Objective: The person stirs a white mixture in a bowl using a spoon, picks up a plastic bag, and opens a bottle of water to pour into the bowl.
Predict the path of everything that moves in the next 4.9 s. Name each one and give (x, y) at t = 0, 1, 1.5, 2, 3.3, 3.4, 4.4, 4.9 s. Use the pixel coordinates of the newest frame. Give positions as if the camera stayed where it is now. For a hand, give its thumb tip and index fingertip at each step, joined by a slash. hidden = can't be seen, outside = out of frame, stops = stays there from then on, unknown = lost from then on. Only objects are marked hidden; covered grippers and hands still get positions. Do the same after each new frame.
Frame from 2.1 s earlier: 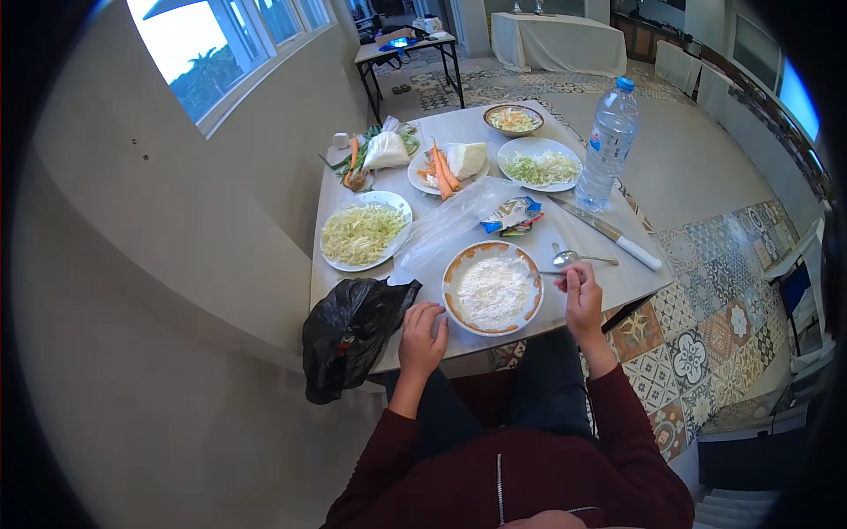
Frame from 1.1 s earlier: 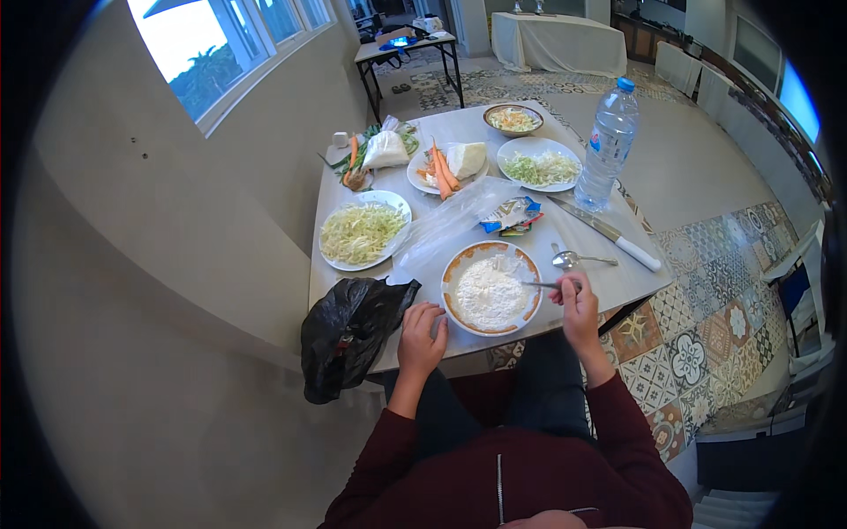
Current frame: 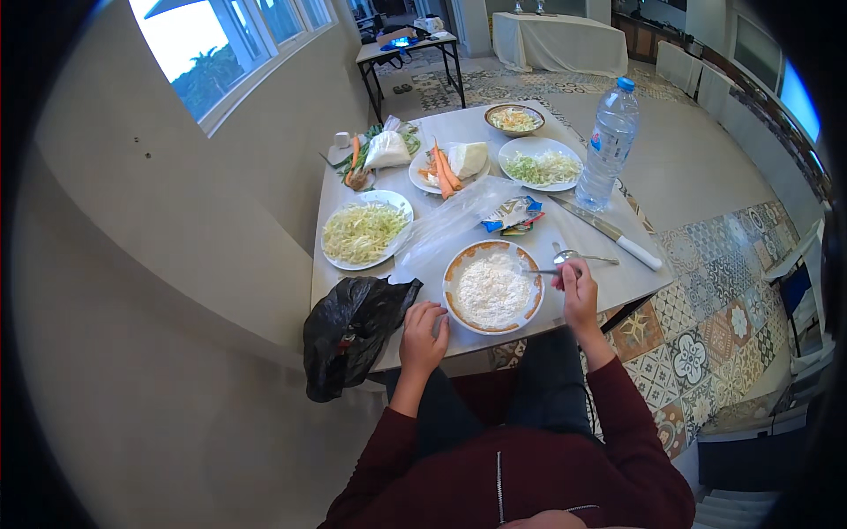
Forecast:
metal fork: (540, 271) (549, 277) (525, 301) (534, 270) (531, 278) stops
clear plastic water bottle: (606, 149) (606, 149) (606, 149) (606, 149) (611, 141) (625, 140) (753, 403) (668, 391)
blue bottle cap: (625, 83) (625, 83) (625, 83) (625, 83) (627, 77) (643, 77) hidden (729, 354)
left hand: (444, 319)/(442, 312) (444, 319)/(442, 313) (443, 319)/(442, 313) (444, 319)/(443, 313) (422, 318)/(420, 323) (424, 316)/(422, 319) (568, 344)/(569, 336) (596, 385)/(602, 355)
right hand: (563, 266)/(556, 269) (567, 280)/(563, 279) (552, 293)/(546, 293) (559, 262)/(551, 263) (594, 150)/(640, 133) (604, 150)/(651, 134) (721, 450)/(743, 369) (686, 386)/(647, 356)

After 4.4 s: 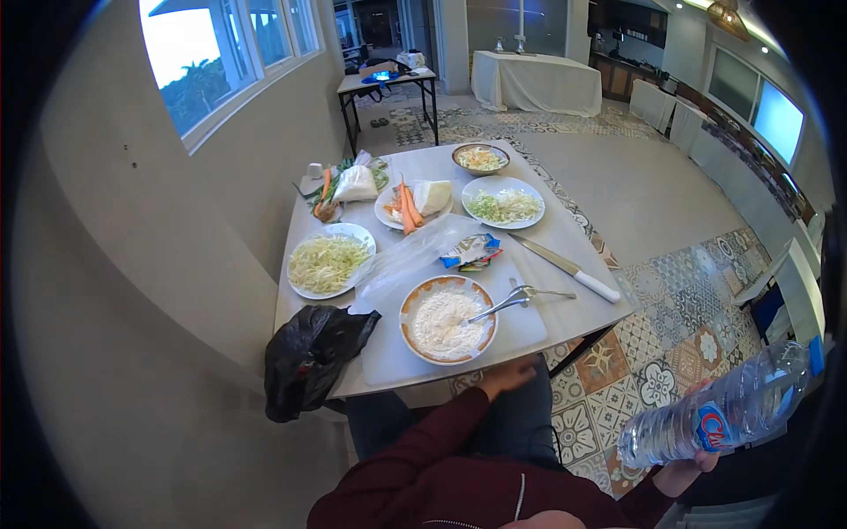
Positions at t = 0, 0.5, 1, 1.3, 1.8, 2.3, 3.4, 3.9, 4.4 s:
clear plastic water bottle: (717, 417) (621, 410) (555, 428) (549, 400) (555, 373) (533, 376) (524, 371) stops
blue bottle cap: (817, 356) (680, 370) (664, 454) (635, 496) (505, 402) (495, 397) (479, 385) (475, 387) (470, 388)
left hand: (529, 376)/(530, 368) (549, 409)/(556, 381) (585, 415)/(598, 372) (573, 354)/(561, 313) (531, 316)/(512, 311) (499, 385)/(522, 383) (493, 371)/(514, 360) (494, 371)/(516, 362) (497, 373)/(519, 366)
right hand: (689, 466)/(707, 388) (646, 408)/(604, 382) (567, 432)/(518, 382) (555, 438)/(533, 359) (542, 407)/(577, 336) (545, 405)/(555, 339) (550, 394)/(549, 330) stops

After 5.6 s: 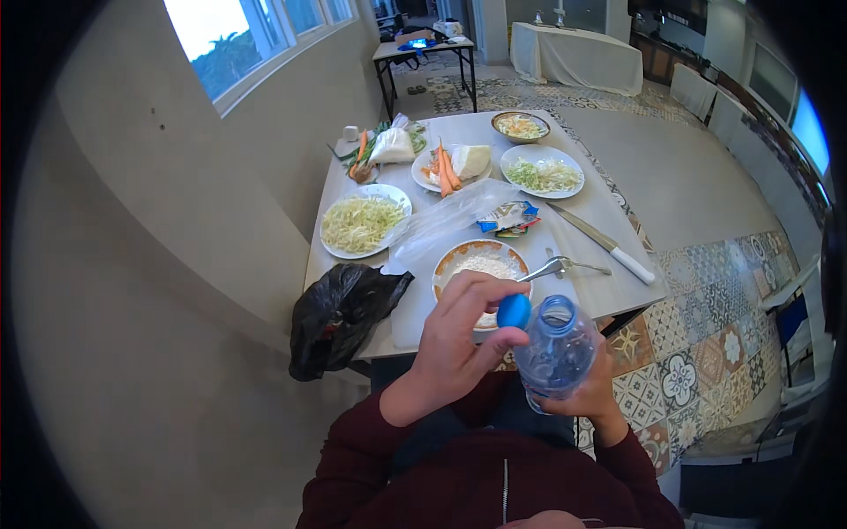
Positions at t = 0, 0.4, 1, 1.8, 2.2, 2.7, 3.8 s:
clear plastic water bottle: (555, 357) (561, 355) (613, 405) (645, 361) (687, 273) (620, 157) (609, 161)
blue bottle cap: (513, 312) (609, 328) (743, 364) (733, 300) (735, 194) (636, 99) (631, 98)
left hand: (530, 340)/(518, 288) (559, 332)/(552, 289) (629, 371)/(676, 365) (681, 304)/(695, 305) (590, 262)/(615, 209) (378, 327)/(376, 307) (438, 312)/(425, 287)
right hand: (536, 397)/(578, 320) (544, 389)/(587, 325) (604, 445)/(602, 365) (625, 396)/(663, 336) (665, 316)/(694, 240) (600, 165)/(640, 144) (543, 257)/(536, 258)

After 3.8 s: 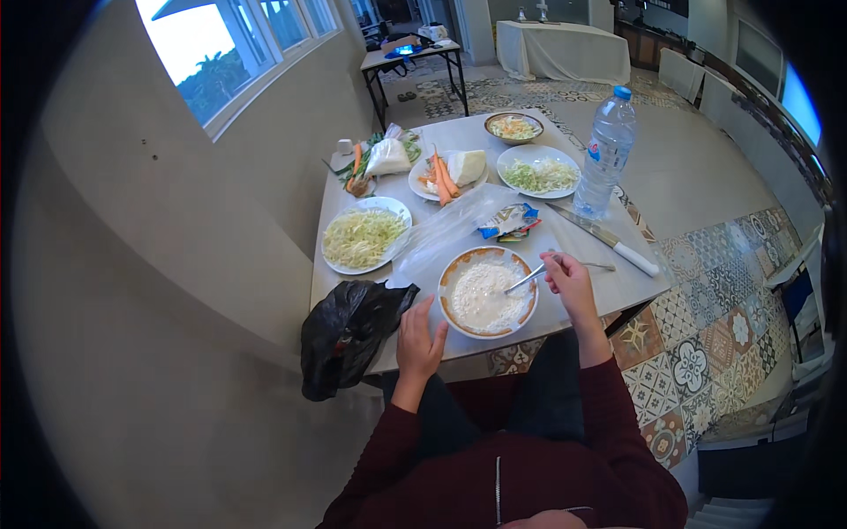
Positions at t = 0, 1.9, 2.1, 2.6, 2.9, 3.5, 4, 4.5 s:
metal fork: (527, 278) (534, 275) (533, 302) (527, 289) (533, 258) (531, 296) (539, 266) (540, 305)
right hand: (544, 259)/(538, 260) (544, 270)/(544, 268) (561, 287)/(555, 288) (553, 277)/(551, 276) (556, 253)/(552, 253) (561, 278)/(556, 280) (561, 259)/(557, 259) (572, 297)/(567, 295)

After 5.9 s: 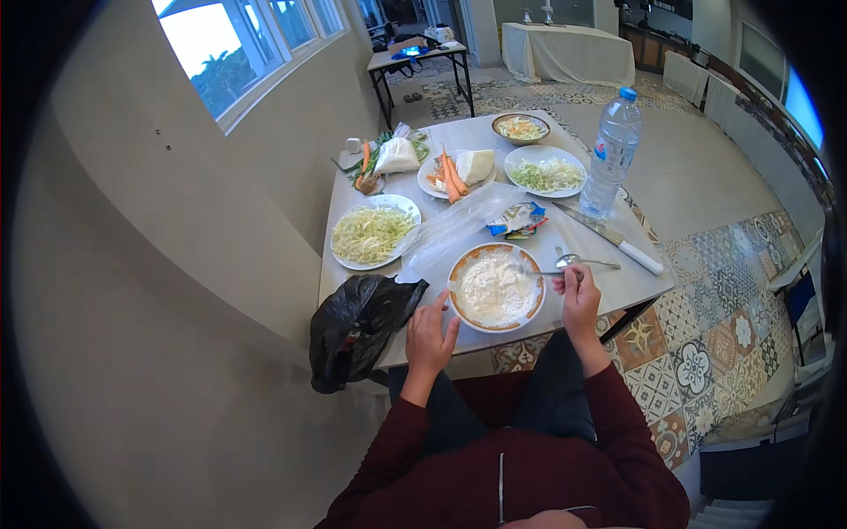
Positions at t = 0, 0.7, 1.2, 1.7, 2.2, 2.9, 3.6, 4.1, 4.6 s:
metal fork: (549, 274) (536, 269) (543, 289) (540, 268) (538, 262) (536, 310) (544, 268) (529, 303) (536, 292)
right hand: (566, 271)/(563, 270) (559, 263)/(557, 261) (573, 276)/(565, 278) (560, 258)/(558, 258) (561, 256)/(561, 256) (552, 311)/(551, 308) (554, 277)/(552, 274) (539, 303)/(541, 300) (544, 292)/(546, 289)

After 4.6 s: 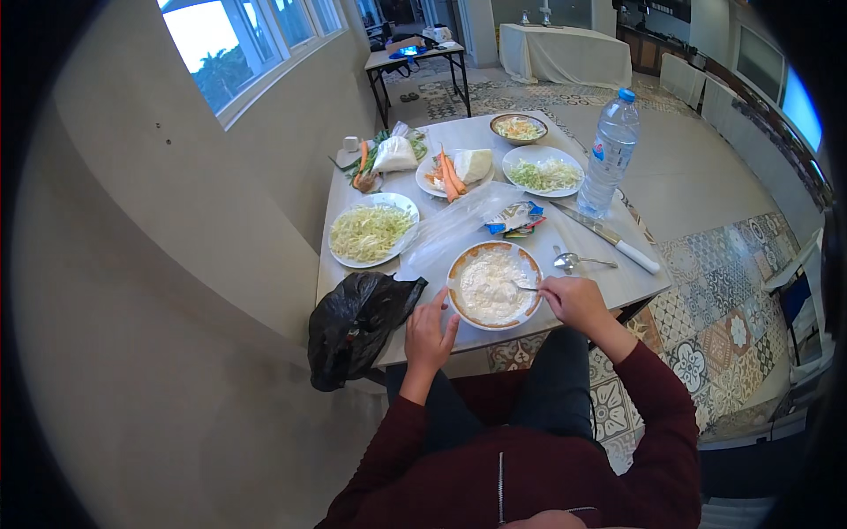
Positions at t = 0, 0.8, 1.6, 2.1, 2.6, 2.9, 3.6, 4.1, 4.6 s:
right hand: (542, 290)/(544, 287) (544, 294)/(546, 291) (542, 296)/(546, 295) (543, 282)/(547, 280) (533, 282)/(535, 280) (536, 287)/(537, 286) (550, 297)/(554, 298) (542, 307)/(547, 306) (558, 281)/(558, 281)

